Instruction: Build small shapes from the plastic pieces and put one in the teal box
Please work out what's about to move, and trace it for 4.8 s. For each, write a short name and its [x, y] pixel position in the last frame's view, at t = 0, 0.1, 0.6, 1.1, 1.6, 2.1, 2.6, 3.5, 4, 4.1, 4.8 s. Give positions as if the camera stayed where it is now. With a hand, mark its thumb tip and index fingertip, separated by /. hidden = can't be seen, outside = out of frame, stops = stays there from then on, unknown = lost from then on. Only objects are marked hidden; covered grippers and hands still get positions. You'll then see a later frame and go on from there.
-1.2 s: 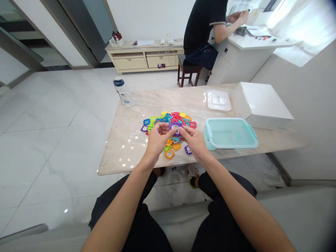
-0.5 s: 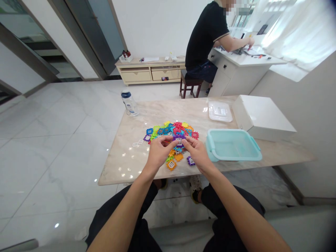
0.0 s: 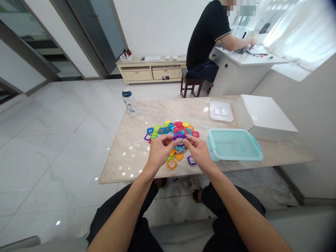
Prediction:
purple square tile with white center: [179, 140] [179, 139] [180, 139] [180, 139] [181, 140] [181, 138] [180, 138] [179, 147] stops
right hand: [182, 140]/[180, 137] [182, 139]/[180, 138] [182, 140]/[180, 137] [182, 140]/[179, 138] [182, 140]/[179, 138] [182, 140]/[179, 138] [182, 141]/[179, 138] [176, 152]/[175, 140] [175, 152]/[174, 142] [176, 153]/[174, 142] [178, 152]/[175, 142]

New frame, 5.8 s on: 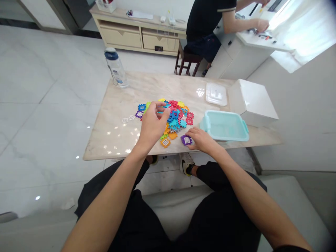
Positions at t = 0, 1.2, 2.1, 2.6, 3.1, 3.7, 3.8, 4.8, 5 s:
left hand: [168, 109]/[165, 106] [167, 112]/[167, 106] [166, 111]/[166, 107] [142, 139]/[142, 134] [155, 190]/[151, 169] [149, 207]/[143, 183] [149, 204]/[144, 182] [165, 205]/[159, 185] [162, 200]/[158, 182]
right hand: [189, 145]/[185, 138] [188, 143]/[185, 137] [188, 143]/[186, 137] [193, 142]/[191, 131] [196, 171]/[195, 167] [182, 193]/[180, 178] [179, 198]/[177, 181] [195, 208]/[192, 191] [191, 181]/[187, 174]

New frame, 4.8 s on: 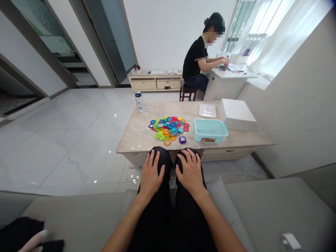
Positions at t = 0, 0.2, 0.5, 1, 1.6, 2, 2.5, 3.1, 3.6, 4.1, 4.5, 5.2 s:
purple square tile with white center: [151, 126] [151, 126] [151, 126] [151, 126] [151, 126] [151, 126] [151, 127] [150, 124] [165, 129] [169, 128] [173, 132] [176, 137]
left hand: [163, 166]/[159, 153] [161, 165]/[159, 151] [164, 161]/[162, 147] [162, 163]/[158, 151] [153, 148]/[154, 148] [150, 127]/[152, 125] [152, 129]/[151, 125] [153, 126]/[152, 125] [170, 130]/[167, 131] [171, 131]/[168, 132] [173, 132]/[172, 132] [176, 138]/[175, 138]
right hand: [179, 165]/[177, 155] [178, 152]/[177, 149] [173, 152]/[172, 149] [177, 156]/[175, 155] [174, 156]/[172, 152] [173, 151]/[171, 146] [173, 151]/[171, 148] [175, 152]/[173, 149] [181, 146]/[180, 140] [170, 128]/[170, 130] [177, 133]/[173, 134] [175, 141]/[173, 132]

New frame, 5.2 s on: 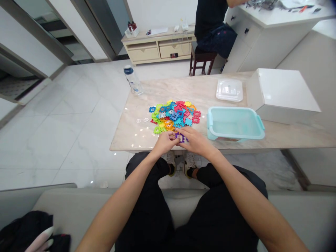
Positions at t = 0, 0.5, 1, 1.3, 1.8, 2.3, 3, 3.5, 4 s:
purple square tile with white center: [180, 138] [191, 134] stops
left hand: [180, 140]/[178, 140] [172, 132]/[173, 131] stops
right hand: [178, 144]/[174, 132] [191, 137]/[187, 131] [191, 139]/[188, 135] stops

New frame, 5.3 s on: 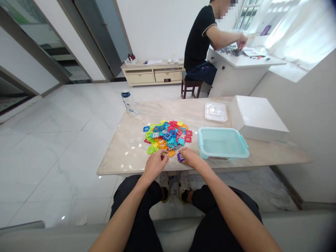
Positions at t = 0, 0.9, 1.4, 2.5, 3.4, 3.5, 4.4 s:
stack of purple square tiles: [181, 157] [172, 151] [174, 153] [175, 155] stops
left hand: [168, 155]/[169, 154] [171, 146]/[172, 147] [175, 150]/[176, 152] [178, 154]/[178, 153] stops
right hand: [183, 160]/[180, 156] [167, 159]/[168, 145] [168, 160]/[166, 148] [171, 161]/[167, 149] [167, 164]/[164, 152] [167, 163]/[164, 152] [168, 165]/[166, 150]

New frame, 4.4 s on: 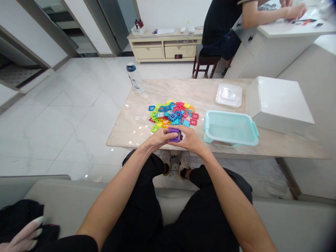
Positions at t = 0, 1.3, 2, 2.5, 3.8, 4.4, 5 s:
stack of purple square tiles: [175, 135] [175, 138] [175, 138] [178, 132] [175, 131] [194, 152] [237, 125]
left hand: [178, 135]/[179, 135] [179, 140]/[179, 136] [180, 140]/[179, 137] [185, 135]/[182, 129] [179, 134]/[178, 130] [189, 158]/[190, 146] [186, 135]/[185, 132]
right hand: [169, 143]/[168, 129] [171, 144]/[168, 133] [169, 144]/[167, 133] [179, 135]/[174, 126] [177, 132]/[177, 128] [195, 157]/[195, 147] [235, 125]/[238, 126]

